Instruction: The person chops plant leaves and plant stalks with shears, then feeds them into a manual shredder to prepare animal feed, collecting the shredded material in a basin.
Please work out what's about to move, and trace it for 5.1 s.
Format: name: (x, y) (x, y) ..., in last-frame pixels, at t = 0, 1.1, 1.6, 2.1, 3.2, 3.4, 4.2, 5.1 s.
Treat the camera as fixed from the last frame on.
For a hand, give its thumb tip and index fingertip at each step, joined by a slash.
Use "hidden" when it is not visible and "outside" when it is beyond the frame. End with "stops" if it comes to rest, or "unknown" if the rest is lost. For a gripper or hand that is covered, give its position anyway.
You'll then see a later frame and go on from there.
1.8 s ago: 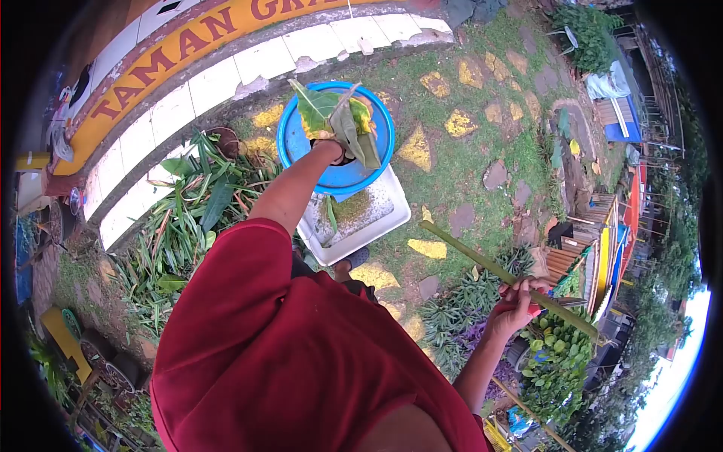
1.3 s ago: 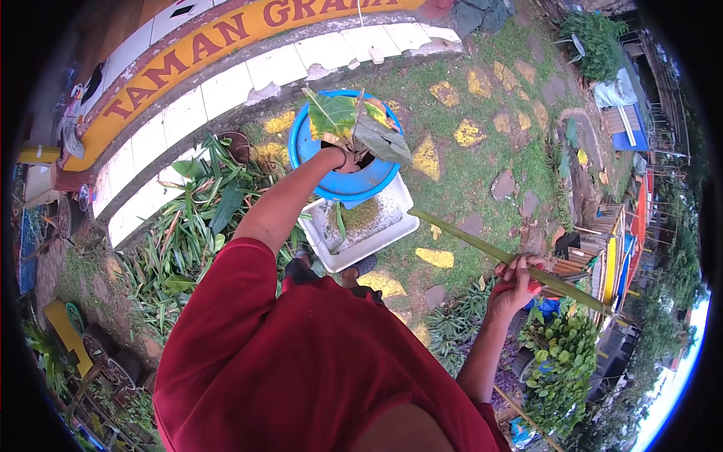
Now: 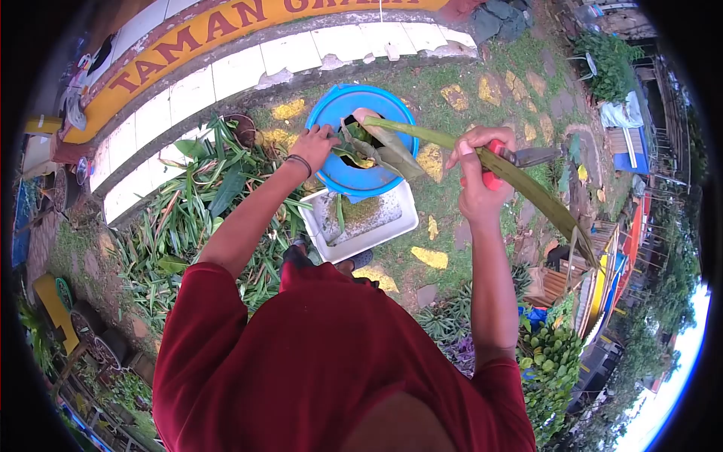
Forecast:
red-handled shears: (506, 162) (427, 162) (518, 182) (552, 312) (461, 304) (444, 303) (435, 294) (479, 307)
long green stalk: (480, 155) (404, 156) (498, 176) (529, 277) (450, 298) (431, 296) (415, 287) (459, 306)
narrow green leaf: (339, 212) (339, 212) (339, 212) (339, 212) (339, 212) (339, 212) (333, 229) (278, 254)
left hand: (327, 153)/(338, 141) (354, 183)/(349, 164) (385, 170)/(365, 171) (392, 142)/(384, 140) (332, 262)/(326, 258) (344, 228)/(331, 227) (332, 222)/(327, 223) (284, 258)/(288, 247)
right hand: (463, 142)/(476, 138) (397, 154)/(405, 150) (480, 156)/(494, 158) (541, 282)/(552, 286) (450, 295)/(455, 297) (435, 295)/(439, 297) (427, 289)/(429, 289) (462, 303)/(468, 302)

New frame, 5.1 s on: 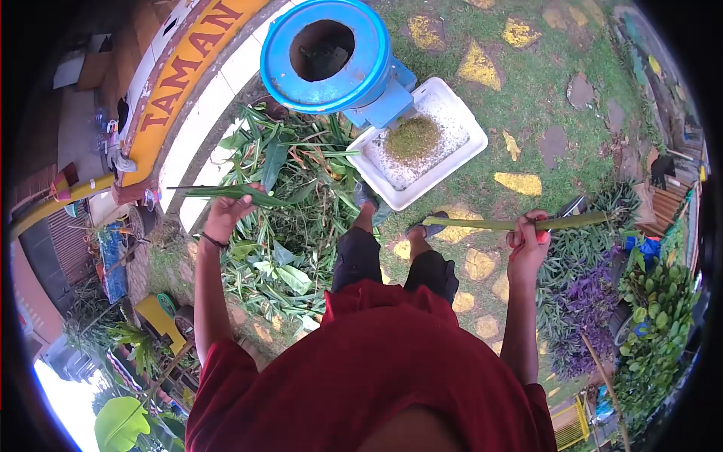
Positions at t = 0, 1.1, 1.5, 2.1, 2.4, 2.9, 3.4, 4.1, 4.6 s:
red-handled shears: (551, 224) (562, 282) (520, 276) (500, 371) (506, 344) (509, 335) (506, 334) outside outside
long green stalk: (517, 225) (524, 261) (473, 245) (469, 327) (469, 292) (464, 290) (471, 286) (294, 11) outside
narrow green leaf: (235, 194) (254, 124) (299, 33) (353, 73) (319, 76) hidden hidden hidden hidden
thin sprig with small leaves: hidden (296, 16) (331, 53) (372, 70) (336, 63) (327, 68) (323, 68) (298, 38) hidden
left hand: (249, 198)/(255, 186) (239, 123)/(243, 118) (287, 31)/(288, 26) (337, 78)/(349, 59) (300, 86)/(309, 32) (310, 53)/(321, 54) (282, 54)/(300, 16) (317, 91)/(317, 77) (286, 113)/(294, 99)
right hand: (522, 219)/(531, 217) (540, 256)/(550, 258) (493, 238)/(508, 245) (493, 335)/(504, 342) (494, 297)/(509, 304) (492, 297)/(507, 301) (491, 287)/(506, 291) (287, 10)/outside outside

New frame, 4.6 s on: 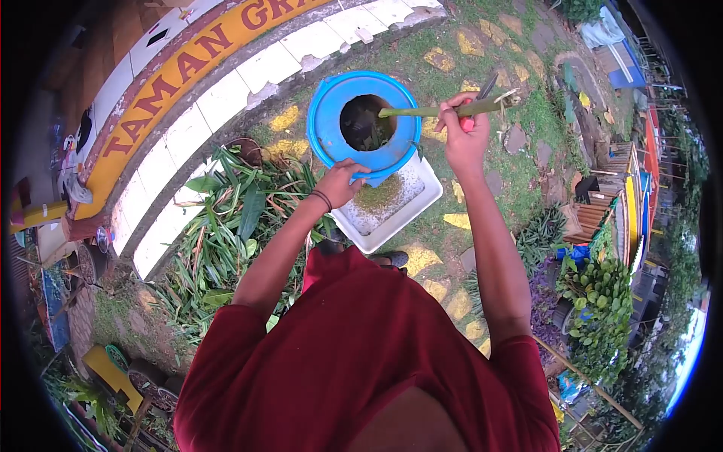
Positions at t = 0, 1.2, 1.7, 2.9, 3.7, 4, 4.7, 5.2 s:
red-handled shears: (473, 108) (580, 241) (566, 222) (386, 95) (394, 93) (390, 94) (387, 78) (382, 94)
long green stalk: (447, 111) (551, 218) (539, 204) (369, 91) (386, 96) (380, 96) (371, 94) (366, 96)
left hand: (362, 183)/(367, 172) (357, 121)/(354, 119) (372, 108)/(368, 104) (286, 276)/(287, 275) (293, 287)/(294, 286) (299, 275)/(300, 274) (295, 274)/(298, 274) (297, 270)/(298, 269)
right hand: (443, 105)/(453, 101) (557, 215)/(570, 217) (541, 199)/(554, 199) (380, 101)/(387, 93) (378, 94)/(383, 93) (373, 93)/(379, 92) (375, 84)/(383, 79) (378, 99)/(383, 89)

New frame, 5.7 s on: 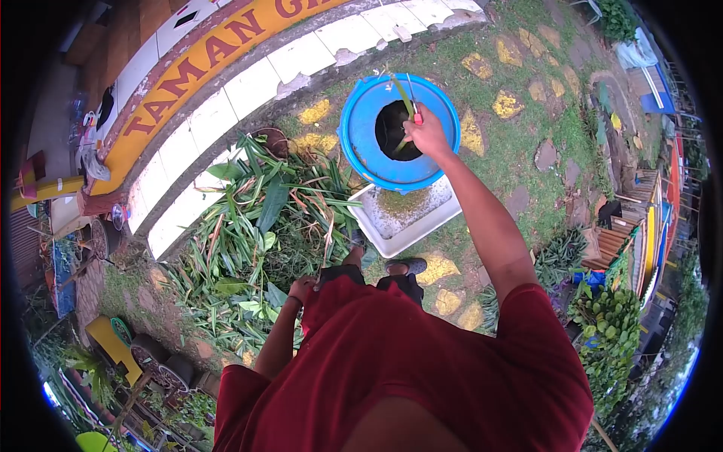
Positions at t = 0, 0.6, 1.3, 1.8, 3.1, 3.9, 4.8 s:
red-handled shears: (416, 111) (417, 112) (415, 114) (411, 103) (427, 97) (592, 169) (490, 267)
long green stalk: (408, 107) (410, 108) (409, 110) (394, 101) (414, 93) (558, 149) (483, 272)
left hand: (313, 280)/(314, 278) (313, 285)/(314, 282) (313, 284)/(315, 284) (316, 279)/(316, 282) (313, 286)/(314, 285) (325, 271)/(326, 273) (375, 314)/(373, 311)
right hand: (406, 118)/(413, 114) (408, 123)/(413, 119) (397, 120)/(403, 118) (411, 112)/(419, 109) (418, 101)/(424, 96) (569, 150)/(578, 153) (480, 270)/(483, 265)

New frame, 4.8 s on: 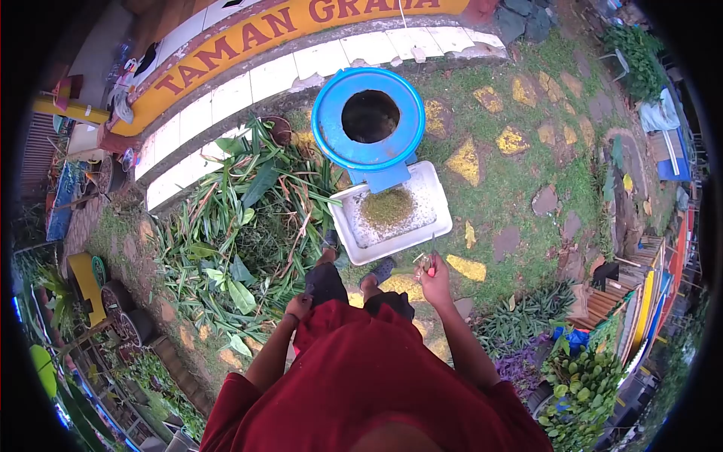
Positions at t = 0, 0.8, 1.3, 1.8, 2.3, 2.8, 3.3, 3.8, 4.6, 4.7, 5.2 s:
red-handled shears: (432, 266) (342, 238) (328, 242) (323, 233) (326, 223) (319, 223) (326, 215) (314, 218) (381, 302) (381, 294) (370, 184)
long green stalk: (423, 269) (325, 249) (317, 251) (312, 245) (317, 238) (313, 234) (321, 226) hidden hidden hidden hidden
large dark green leaf: (260, 183) (260, 183) (260, 183) (260, 192) (270, 211) (279, 206) hidden hidden hidden hidden hidden
branch with broad green leaves: (232, 282) (232, 282) (232, 282) (232, 282) (232, 282) (244, 266) (260, 266) (254, 266) (264, 183) (271, 176) (258, 81)
left hand: (312, 298)/(312, 296) (260, 254)/(250, 245) (254, 204)/(244, 187) (257, 209)/(258, 220) (258, 205)/(246, 195) (263, 240)/(259, 244) (263, 252)/(263, 259) (252, 255)/(253, 264) (281, 197)/(273, 199) (291, 189)/(281, 190) (288, 78)/(281, 90)
right hand: (419, 266)/(424, 260) (332, 250)/(333, 245) (319, 252)/(322, 248) (315, 245)/(318, 241) (319, 238)/(321, 233) (314, 235)/(314, 231) (319, 224)/(321, 221) (310, 226)/(315, 222) (361, 320)/(348, 311) (363, 315)/(353, 308) (345, 198)/(350, 187)

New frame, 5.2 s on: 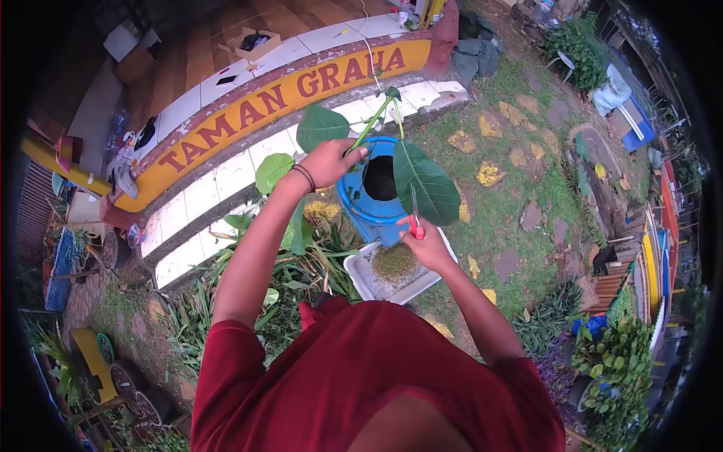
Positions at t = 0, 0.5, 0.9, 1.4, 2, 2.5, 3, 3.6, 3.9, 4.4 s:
red-handled shears: (417, 224) (405, 223) (408, 254) (383, 218) (387, 202) (398, 211) (396, 235) (386, 239) (384, 229) (408, 161)
branch with broad green leaves: (342, 153) (335, 132) (335, 194) (315, 191) (317, 177) (324, 173) (323, 169) (321, 171) (321, 168) (324, 160)
left hand: (366, 151)/(352, 160) (380, 140)/(377, 140) (364, 206)/(354, 205) (362, 198)/(358, 198) (361, 192)/(362, 190) (366, 187)/(363, 188) (368, 181)/(363, 185) (367, 182)/(364, 184) (369, 182)/(363, 185) (374, 161)/(368, 172)
right hand: (402, 237)/(402, 229) (391, 231)/(395, 224) (395, 258)/(396, 257) (371, 215)/(375, 230) (374, 196)/(383, 202) (390, 213)/(404, 221) (382, 232)/(389, 240) (377, 236)/(386, 242) (370, 229)/(373, 231) (402, 164)/(409, 165)

